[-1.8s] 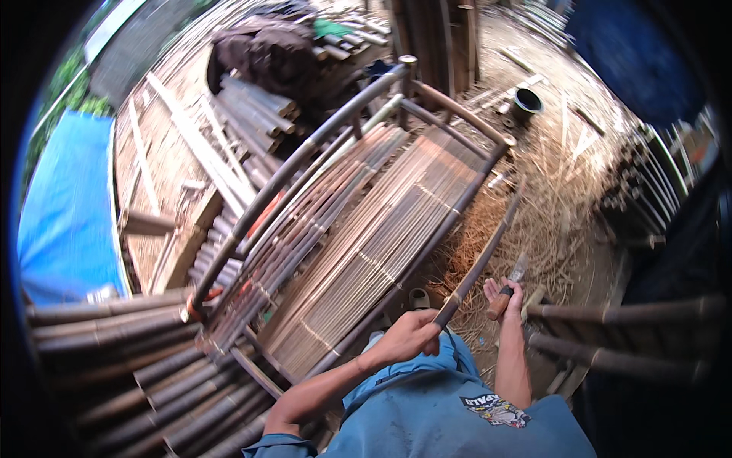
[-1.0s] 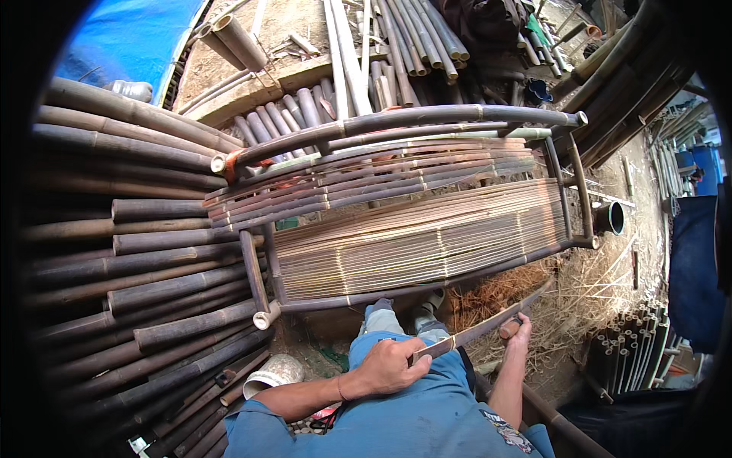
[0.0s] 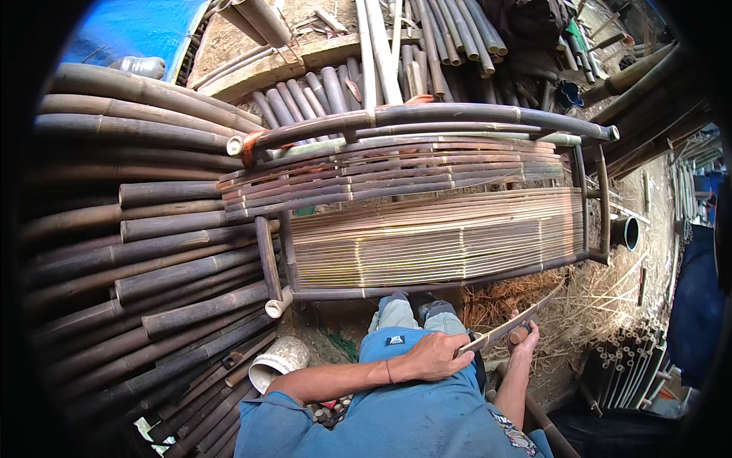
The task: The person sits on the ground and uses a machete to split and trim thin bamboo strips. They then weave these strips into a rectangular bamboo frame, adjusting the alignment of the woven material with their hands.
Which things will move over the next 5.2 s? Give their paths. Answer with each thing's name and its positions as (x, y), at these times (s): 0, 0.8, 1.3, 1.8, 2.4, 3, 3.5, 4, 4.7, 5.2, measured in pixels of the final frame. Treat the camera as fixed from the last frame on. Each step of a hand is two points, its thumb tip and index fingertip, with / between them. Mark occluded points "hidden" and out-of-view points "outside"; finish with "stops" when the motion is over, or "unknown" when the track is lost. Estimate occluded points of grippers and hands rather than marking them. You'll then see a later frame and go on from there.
machete with wooden handle: (520, 332) (456, 358) (424, 357) (424, 355) (419, 349) (378, 319) (363, 279) (390, 280) (442, 241) (444, 238)
dark split bamboo strip: (515, 322) (470, 338) (422, 348) (415, 352) (410, 344) (383, 309) (384, 262) (399, 239) (383, 226) (376, 217)
dark split bamboo strip with pale underside: (395, 190) (395, 190) (376, 205) (350, 259) (370, 212) (380, 205) stops
left hand: (470, 353)/(463, 346) (238, 224)/(235, 230) (236, 215)/(236, 216) (163, 240)/(175, 236) (234, 224)/(238, 224) (263, 266)/(268, 252) (264, 302)/(259, 296) (257, 289)/(250, 281) (262, 243)/(257, 229) (262, 241)/(253, 228)
right hand: (531, 322)/(520, 315) (470, 341)/(463, 341) (419, 350)/(416, 351) (419, 345)/(415, 346) (417, 336)/(415, 338) (376, 306)/(382, 309) (345, 274)/(355, 276) (372, 283)/(383, 281) (420, 246)/(438, 246) (422, 205)/(424, 210)

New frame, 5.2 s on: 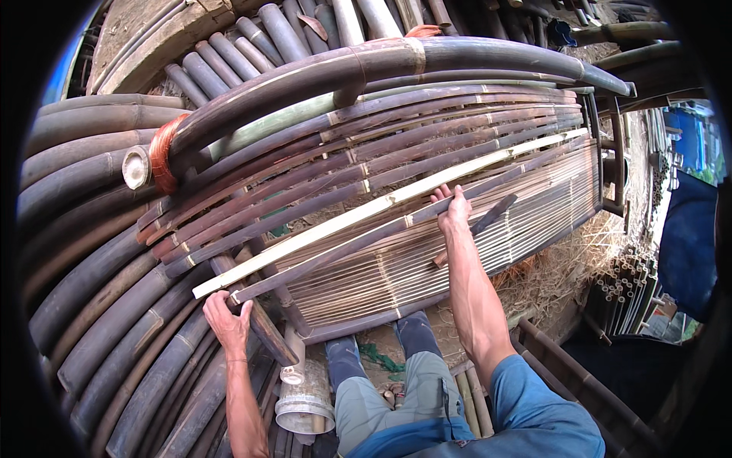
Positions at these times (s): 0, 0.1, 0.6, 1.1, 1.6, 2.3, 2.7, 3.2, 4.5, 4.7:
dark split bamboo strip: (409, 220) (406, 221) (367, 202) (404, 203) (452, 217) (588, 238) (621, 209) (629, 211) (622, 142) (622, 141)
dark split bamboo strip with pale underside: (391, 199) (391, 199) (357, 173) (378, 159) (430, 199) (562, 213) (598, 192) (618, 197) (616, 137) (620, 136)
left hand: (241, 303)/(219, 291) (219, 305)/(193, 304) (186, 273)/(188, 270) (222, 238)/(206, 217) (271, 283)/(260, 267) (330, 397)/(324, 386) (562, 303)/(552, 293) (595, 258)/(579, 257) (606, 119)/(598, 120) (532, 128)/(526, 136)
right hand: (459, 183)/(457, 188) (459, 184)/(456, 187) (454, 161)/(453, 157) (453, 173)/(456, 175) (481, 185)/(462, 186) (572, 215)/(558, 215) (604, 189)/(589, 192) (608, 213)/(597, 210) (615, 144)/(606, 139) (595, 157)/(586, 156)

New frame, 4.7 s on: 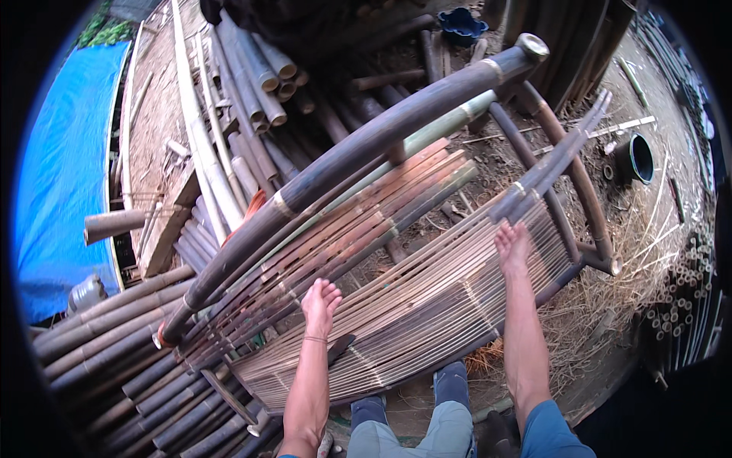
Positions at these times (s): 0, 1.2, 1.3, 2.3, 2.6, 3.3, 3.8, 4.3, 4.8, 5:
dark split bamboo strip: (555, 169) (555, 169) (555, 169) (555, 169) (555, 169) (555, 169) (555, 169) (555, 169) (577, 170) (580, 186)
dark split bamboo strip with pale underside: (544, 166) (544, 166) (544, 166) (544, 166) (544, 166) (544, 166) (544, 166) (544, 166) (572, 160) (574, 178)
pair of brown and grey bamboo strips: (349, 254) (324, 341) (326, 350) (463, 288) (502, 280) (518, 284) (588, 218) (582, 197) (620, 232) (620, 241)
left hand: (318, 280)/(328, 284) (222, 382)/(223, 372) (220, 385)/(222, 375) (416, 381)/(420, 366) (320, 439)/(306, 404) outside/(320, 446) (528, 298)/(504, 308) (545, 253)/(524, 257) (515, 234)/(514, 193) (507, 260)/(508, 219)
right hand: (514, 221)/(503, 221) (356, 321)/(359, 314) (359, 329)/(363, 320) (446, 300)/(433, 297) (510, 266)/(493, 264) (474, 354)/(450, 354) (611, 189)/(598, 186) (570, 205)/(558, 205) (618, 236)/(607, 239) (621, 240)/(611, 241)

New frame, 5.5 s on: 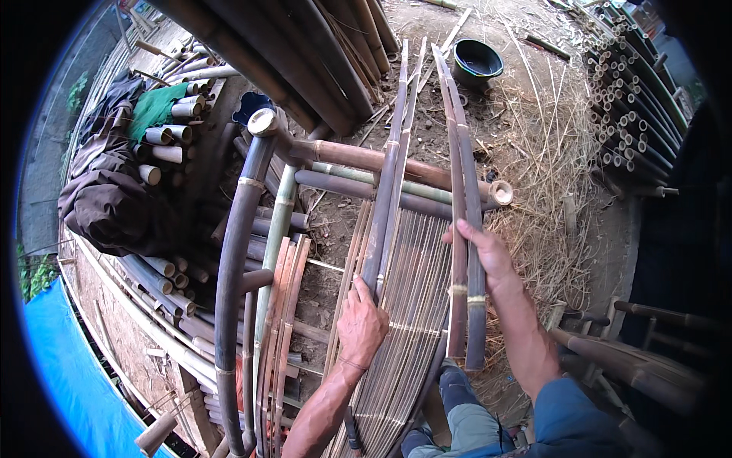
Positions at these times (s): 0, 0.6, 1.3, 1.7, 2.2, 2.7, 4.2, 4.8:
dark split bamboo strip: (399, 183) (401, 192) (403, 182) (412, 187) (410, 192) (380, 202) (376, 172) (376, 172)
dark split bamboo strip with pale underside: (387, 183) (384, 191) (388, 187) (396, 193) (395, 197) (366, 205) (369, 173) (369, 173)
pair of brown and grey bamboo strips: (465, 206) (450, 198) (357, 170) (377, 187) (376, 197) (346, 202) (355, 181) (355, 181)
reddish-brown bamboo strip: (289, 323) (289, 323) (289, 323) (289, 323) (289, 323) (289, 323) (289, 323) (314, 405)
left hand: (378, 307)/(354, 277) (443, 328)/(441, 329) (337, 257)/(337, 260) (365, 296)/(367, 299) (363, 309)/(364, 310) (329, 294)/(332, 291) (290, 422)/(300, 416) (292, 443)/(293, 439)
right hand: (463, 217)/(451, 228) (438, 245)/(430, 247) (370, 260)/(381, 264) (382, 262)/(379, 261) (384, 255)/(379, 254) (347, 253)/(345, 255) (401, 366)/(403, 357) (348, 420)/(353, 406)

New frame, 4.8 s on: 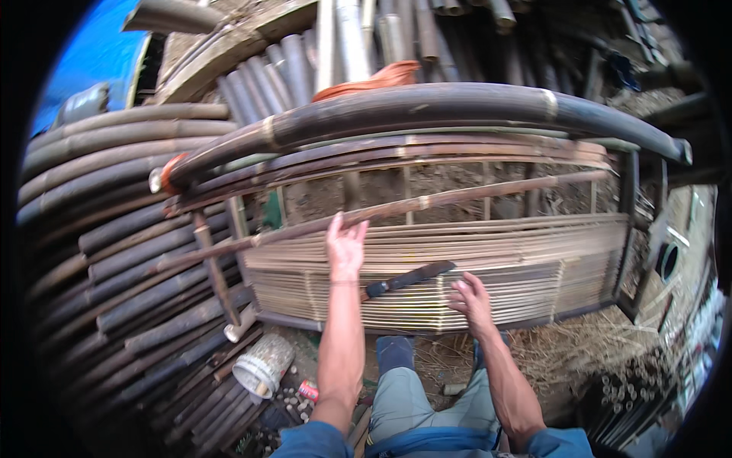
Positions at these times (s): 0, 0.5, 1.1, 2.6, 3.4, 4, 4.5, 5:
machete with wooden handle: (406, 279) (406, 279) (406, 279) (406, 279) (405, 280) (441, 375) outside outside
reddish-brown bamboo strip: (383, 210) (411, 263) (445, 413) (433, 376) (353, 400) outside outside (522, 457)
left hand: (337, 218)/(340, 215) (281, 370)/(303, 354) (116, 388)/(120, 381) outside (179, 402)/(187, 386) (132, 368)/(143, 356) unknown
right hand: (461, 285)/(462, 275) (440, 272)/(436, 263) (540, 331)/(530, 326) outside (373, 274)/(394, 283) (416, 387)/(436, 382) outside outside

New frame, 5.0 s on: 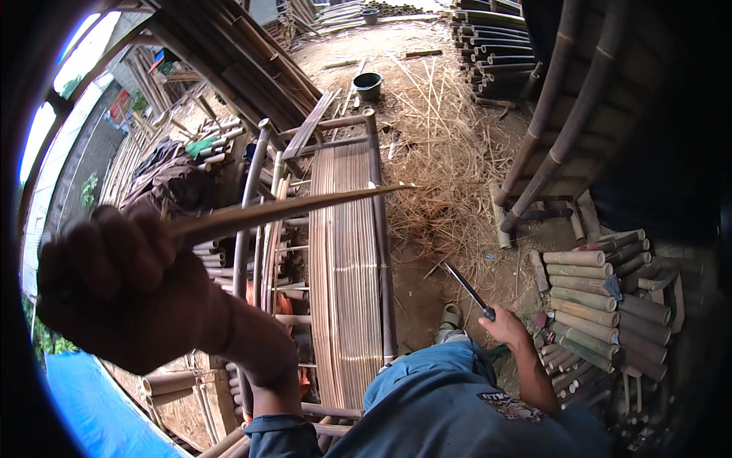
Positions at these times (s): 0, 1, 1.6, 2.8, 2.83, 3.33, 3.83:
machete with wooden handle: (470, 292) (518, 134) (492, 115) (521, 121) (520, 112) (517, 107) (526, 82)
reddish-brown bamboo strip: (280, 210) (471, 56) (503, 82) (539, 68) (529, 72) (523, 80) (513, 81)
left hand: (48, 300)/(81, 297) (460, 46)/(461, 25) (500, 90)/(507, 73) (610, 67)/(592, 49) (587, 71)/(573, 55) (563, 34)/(550, 31) (541, 43)/(535, 39)
right hand: (480, 321)/(490, 317) (518, 197)/(523, 184) (525, 170)/(527, 158) (531, 123)/(532, 130) (528, 127)/(529, 134) (526, 126)/(527, 134) (544, 111)/(550, 113)

